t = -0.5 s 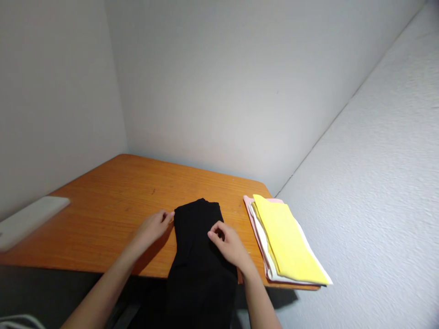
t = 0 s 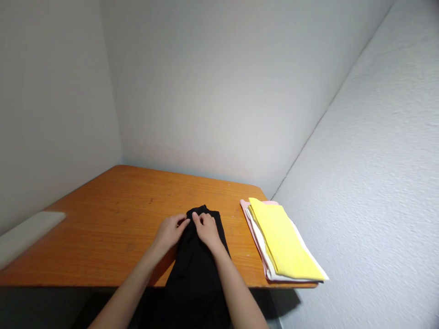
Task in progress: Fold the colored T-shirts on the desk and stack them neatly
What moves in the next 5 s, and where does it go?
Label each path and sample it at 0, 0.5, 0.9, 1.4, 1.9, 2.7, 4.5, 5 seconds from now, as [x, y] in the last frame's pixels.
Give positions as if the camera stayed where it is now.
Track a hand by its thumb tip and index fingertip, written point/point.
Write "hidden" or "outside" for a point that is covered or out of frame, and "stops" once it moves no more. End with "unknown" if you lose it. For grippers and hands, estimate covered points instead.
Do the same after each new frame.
black T-shirt with white logo: [197, 270] [191, 293] [195, 328] [203, 311] [187, 242] [180, 237] [183, 237] [180, 232]
left hand: [190, 220]/[189, 226] [194, 242]/[187, 249] [189, 279]/[183, 285] [35, 233]/[35, 206] [112, 134]/[112, 129] [186, 205]/[184, 197] [138, 263]/[133, 272] [161, 190]/[157, 188]
right hand: [195, 214]/[196, 225] [192, 248]/[185, 252] [210, 282]/[198, 268] [392, 268]/[362, 252] [279, 170]/[277, 173] [226, 192]/[230, 193] [170, 194]/[175, 187] [163, 204]/[177, 190]

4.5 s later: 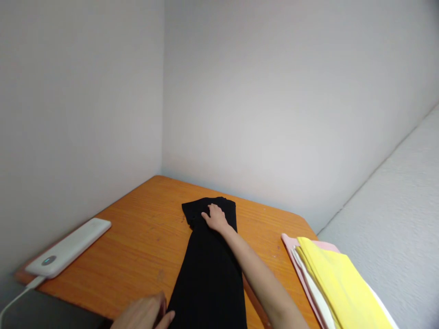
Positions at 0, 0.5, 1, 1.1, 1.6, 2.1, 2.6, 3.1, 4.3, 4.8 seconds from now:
yellow T-shirt: [340, 288] [340, 288] [340, 288] [340, 288] [340, 288] [340, 288] [340, 288] [340, 288] [340, 288] [320, 283]
black T-shirt with white logo: [211, 265] [209, 254] [212, 253] [215, 251] [216, 278] [211, 299] [219, 290] [224, 299] outside [359, 315]
pink T-shirt: [289, 245] [289, 245] [289, 245] [289, 245] [289, 245] [289, 245] [289, 245] [289, 245] [289, 245] [298, 262]
white T-shirt: [312, 288] [312, 288] [312, 288] [312, 288] [312, 288] [312, 288] [312, 288] [312, 288] [312, 288] [302, 291]
left hand: [170, 302]/[163, 312] [194, 207]/[190, 204] [216, 208]/[213, 208] [219, 219]/[217, 213] [214, 233]/[215, 221] outside [198, 247]/[192, 254] unknown
right hand: [203, 213]/[208, 206] [197, 225]/[210, 209] [183, 249]/[199, 231] [177, 269]/[195, 237] outside outside [262, 261]/[257, 261] [252, 294]/[254, 280] outside unknown

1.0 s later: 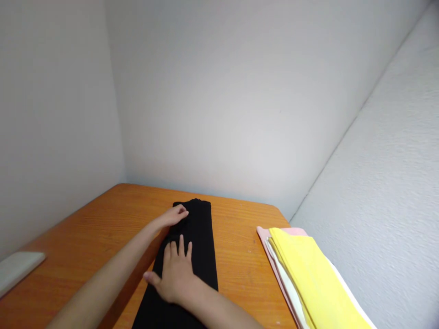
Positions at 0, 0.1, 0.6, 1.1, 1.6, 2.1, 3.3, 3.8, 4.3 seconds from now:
yellow T-shirt: [314, 279] [314, 279] [314, 279] [314, 279] [314, 279] [314, 279] [314, 279] [293, 278] [253, 278]
black T-shirt with white logo: [185, 265] [188, 262] [183, 297] [179, 322] [182, 314] [192, 319] outside [315, 311] [224, 256]
pink T-shirt: [263, 238] [263, 238] [263, 238] [263, 238] [263, 238] [263, 238] [263, 238] [271, 254] [283, 281]
white T-shirt: [288, 288] [288, 288] [288, 288] [288, 288] [288, 288] [288, 288] [288, 288] [273, 294] [245, 307]
left hand: [189, 213]/[187, 214] [192, 225]/[191, 218] [182, 244]/[185, 229] outside [154, 269]/[152, 276] unknown
right hand: [144, 271]/[167, 243] [133, 299]/[161, 252] outside outside [229, 268]/[226, 267] [223, 305]/[226, 288] outside unknown

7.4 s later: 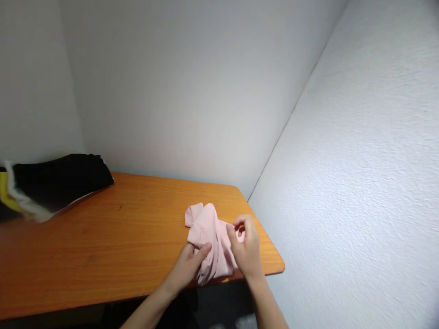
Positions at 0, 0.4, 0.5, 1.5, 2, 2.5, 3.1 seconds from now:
pink T-shirt: [213, 242] [223, 241] [236, 236] [194, 223] [182, 219] [183, 231] [180, 231]
left hand: [212, 243]/[212, 228] [218, 256]/[219, 231] [192, 230]/[198, 217] unknown
right hand: [223, 229]/[230, 226] [254, 256]/[250, 260] [295, 237]/[287, 237] unknown

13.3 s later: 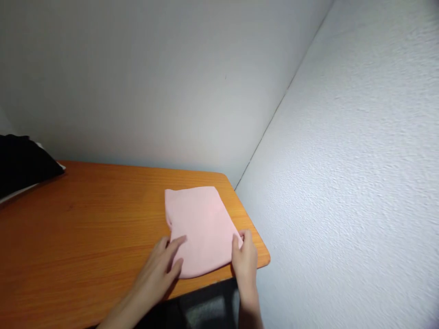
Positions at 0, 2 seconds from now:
pink T-shirt: [200, 228] [231, 230]
black T-shirt with brown mark: [26, 164] [108, 262]
left hand: [179, 258]/[183, 236] [74, 282]/[103, 268]
right hand: [231, 235]/[234, 229] [164, 271]/[166, 250]

